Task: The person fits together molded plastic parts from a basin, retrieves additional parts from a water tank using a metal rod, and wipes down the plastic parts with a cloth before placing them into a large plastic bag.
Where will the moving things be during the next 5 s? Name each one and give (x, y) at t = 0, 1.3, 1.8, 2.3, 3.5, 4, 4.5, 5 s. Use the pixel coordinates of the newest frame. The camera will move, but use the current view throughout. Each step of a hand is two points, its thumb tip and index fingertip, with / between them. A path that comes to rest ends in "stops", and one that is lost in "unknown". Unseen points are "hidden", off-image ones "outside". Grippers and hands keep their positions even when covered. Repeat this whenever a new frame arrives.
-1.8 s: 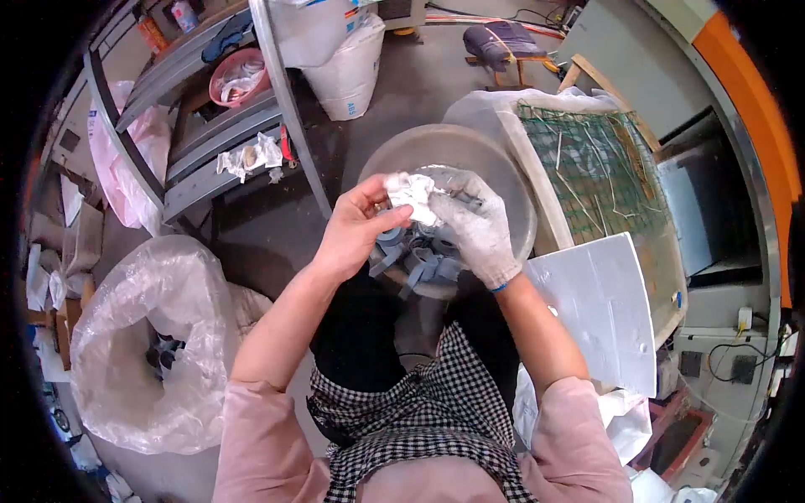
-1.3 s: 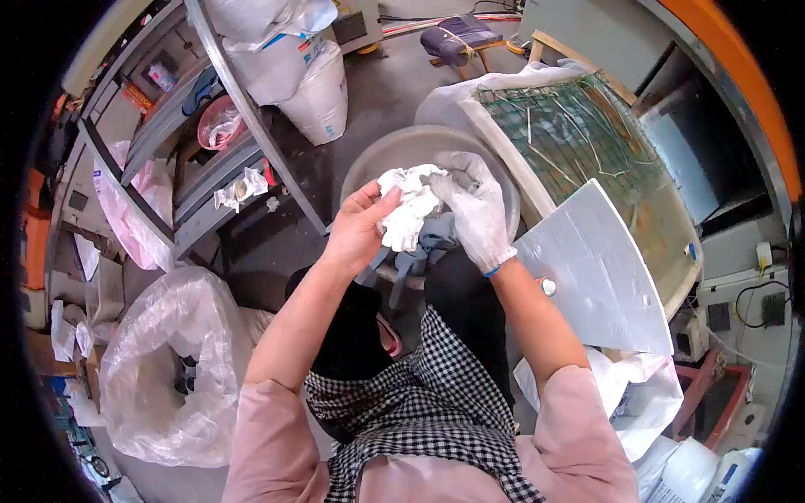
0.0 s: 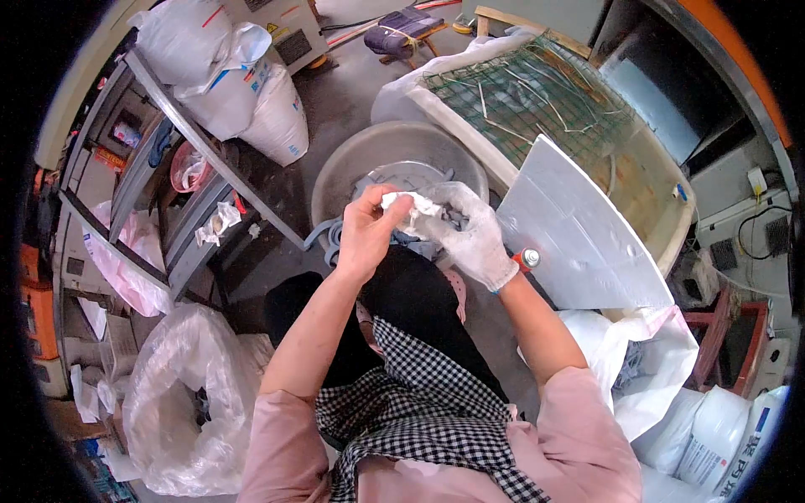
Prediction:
white wiping cloth: (410, 207) (450, 209) (454, 203) (486, 212) (507, 203) stops
orange spray can: (525, 260) (525, 260) (529, 258) (530, 243) (524, 227) stops
left hand: (411, 203)/(406, 194) (441, 194)/(446, 198) (445, 191)/(447, 194) (479, 204)/(481, 206) (507, 205)/(506, 195) stops
right hand: (424, 219)/(429, 196) (456, 226)/(469, 200) (518, 257)/(543, 255) (542, 241)/(568, 233) (517, 226)/(523, 197) stops

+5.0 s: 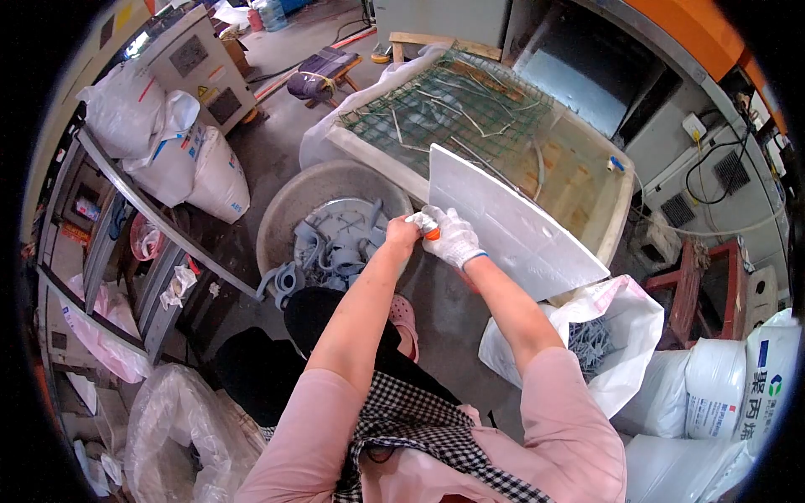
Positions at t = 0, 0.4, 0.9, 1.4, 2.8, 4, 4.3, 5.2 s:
white wiping cloth: (420, 221) (421, 221) (420, 220) (419, 223) (265, 231) (234, 250) (235, 237) (158, 295)
orange spray can: (438, 238) (440, 236) (439, 236) (440, 238) (457, 284) (459, 297) stops
gray plastic part with handle: hidden hidden hidden hidden (380, 234) (374, 234) (364, 219) (262, 254)
left hand: (420, 226)/(414, 214) (420, 225)/(415, 213) (417, 225)/(413, 211) (417, 227)/(415, 215) (252, 226)/(262, 223) (219, 252)/(227, 248) (223, 237)/(229, 235) (172, 307)/(160, 289)
right hand: (428, 241)/(431, 210) (426, 240)/(431, 208) (431, 238)/(432, 210) (436, 240)/(429, 215) (446, 294)/(468, 267) (377, 237)/(379, 220) (366, 199)/(361, 201) (238, 249)/(230, 244)

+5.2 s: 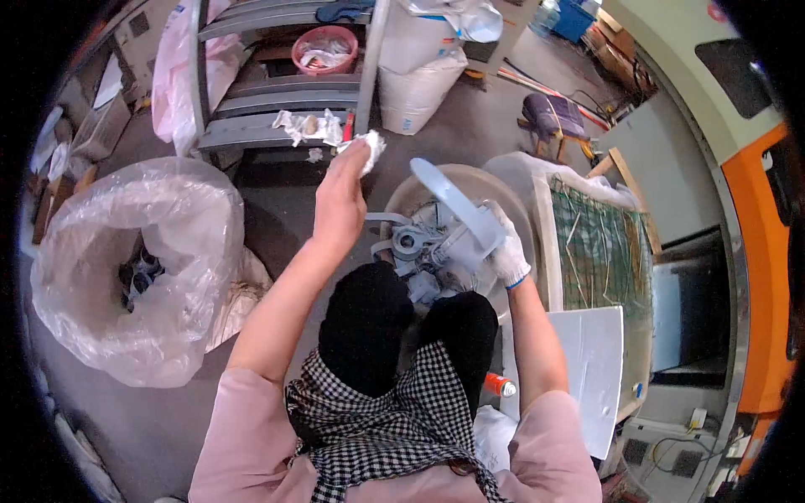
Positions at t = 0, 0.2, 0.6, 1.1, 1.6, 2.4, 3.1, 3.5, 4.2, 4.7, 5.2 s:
white wiping cloth: (366, 150) (348, 165) (262, 168) (204, 196) (204, 278) (267, 282) (303, 245) (341, 207) (230, 243) (216, 243) (275, 248)
gray plastic part with handle: (472, 236) (440, 227) (393, 209) (358, 221) (286, 245) (164, 272) stops
gray plastic part with handle: (407, 241) (407, 241) (407, 241) (407, 241) (407, 241) (407, 241) (413, 233) (373, 220) (359, 218) (366, 232) (363, 225)
left hand: (363, 179)/(380, 151) (332, 192)/(349, 167) (256, 184)/(258, 168) (207, 222)/(202, 197) (208, 280)/(203, 265) (260, 292)/(259, 283) (299, 252)/(298, 243) (332, 239)/(346, 209) (225, 256)/(222, 240) (224, 275)/(213, 244) (264, 286)/(261, 251)
right hand: (480, 221)/(472, 204) (448, 214)/(436, 202) (378, 217)/(350, 221) (360, 230)/(347, 182) (272, 256)/(265, 205) (416, 211)/(421, 197) (420, 232)/(420, 218) (378, 222)/(390, 199) (366, 220)/(362, 192) (344, 205)/(332, 204) (338, 220)/(326, 204)

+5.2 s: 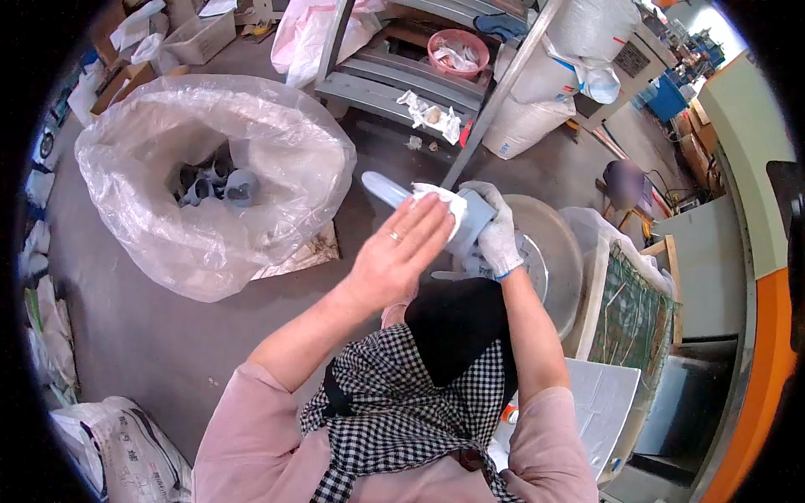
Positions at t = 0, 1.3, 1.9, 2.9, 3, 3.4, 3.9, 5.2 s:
white wiping cloth: (439, 206) (393, 217) (470, 196) (336, 174) (345, 179) (352, 185) (339, 177) (408, 215)
gray plastic part with handle: (467, 221) (253, 204) stops
gray plastic part with handle: hidden (483, 243) (488, 196) (440, 216) (431, 206) (444, 192) (429, 222) hidden
left hand: (407, 235)/(429, 203) (383, 220)/(382, 212) (447, 220)/(466, 194) (332, 191)/(338, 170) (329, 189)/(335, 171) (340, 193)/(343, 178) (328, 192)/(330, 171) (406, 206)/(404, 205)
right hand: (470, 207)/(465, 190) (485, 241)/(487, 231) (486, 199)/(491, 186) (469, 184)/(476, 186) (462, 179)/(448, 183) (433, 188)/(427, 153) (431, 193)/(424, 197) (520, 239)/(525, 240)

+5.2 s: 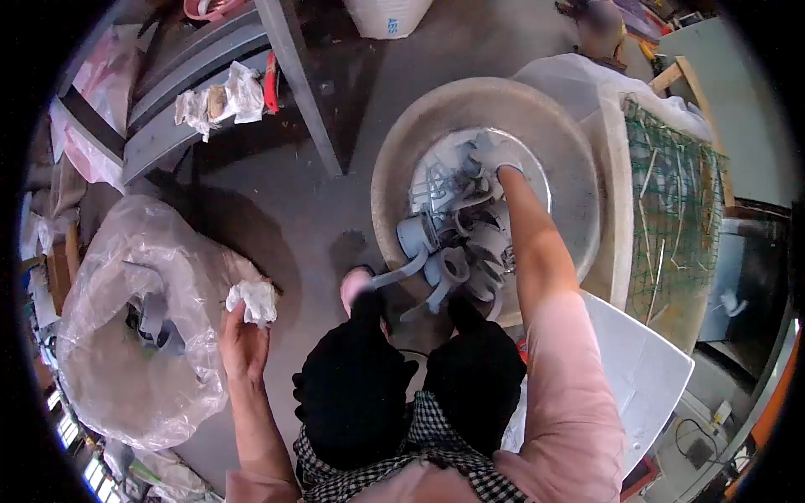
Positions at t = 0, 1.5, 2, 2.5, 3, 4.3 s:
white wiping cloth: (253, 301) (200, 457) (180, 465) (142, 444) (138, 401) (189, 432)
gray plastic part with handle: (472, 161) (180, 430) (192, 425) (212, 438) (218, 422) hidden
left hand: (236, 302)/(243, 283) (206, 463)/(204, 458) (171, 465)/(158, 448) (152, 443)/(131, 447) (154, 408)/(130, 396) (190, 442)/(184, 431)
right hand: (471, 155)/(482, 146) (204, 430)/(171, 402) (187, 422)/(169, 414) (204, 432)/(189, 427) (204, 417)/(195, 405) (99, 350)/(106, 337)

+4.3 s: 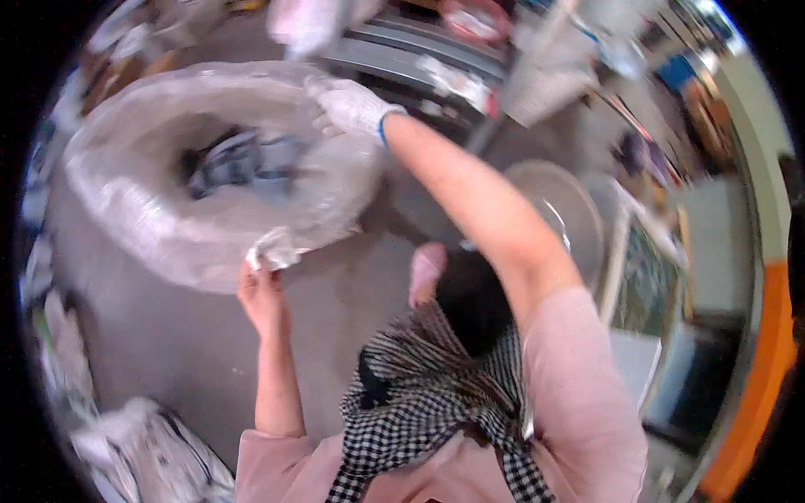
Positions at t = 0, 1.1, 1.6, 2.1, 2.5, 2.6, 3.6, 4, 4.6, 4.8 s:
white wiping cloth: (273, 249) (437, 163) (474, 161) (575, 171) (384, 119) (360, 126) (423, 113) (387, 117) (400, 126) (400, 135)
gray plastic part with handle: hidden (539, 264) (566, 250) (566, 205) (531, 205) (518, 206) (457, 225) (450, 225) (448, 232) (444, 238)
left hand: (262, 260)/(262, 247) (433, 160)/(431, 154) (473, 158)/(469, 153) (558, 183)/(581, 167) (375, 136)/(384, 106) (349, 142)/(354, 115) (405, 138)/(442, 113) (376, 126)/(378, 103) (398, 133)/(392, 116) (409, 125)/(403, 109)
right hand: (311, 96)/(307, 101) (548, 250)/(554, 250) (561, 256)/(575, 250) (557, 220)/(571, 202) (533, 206)/(535, 191) (528, 198)/(522, 186) (486, 192)/(461, 193) (480, 193)/(455, 196) (478, 199)/(443, 203) (474, 204)/(444, 207)

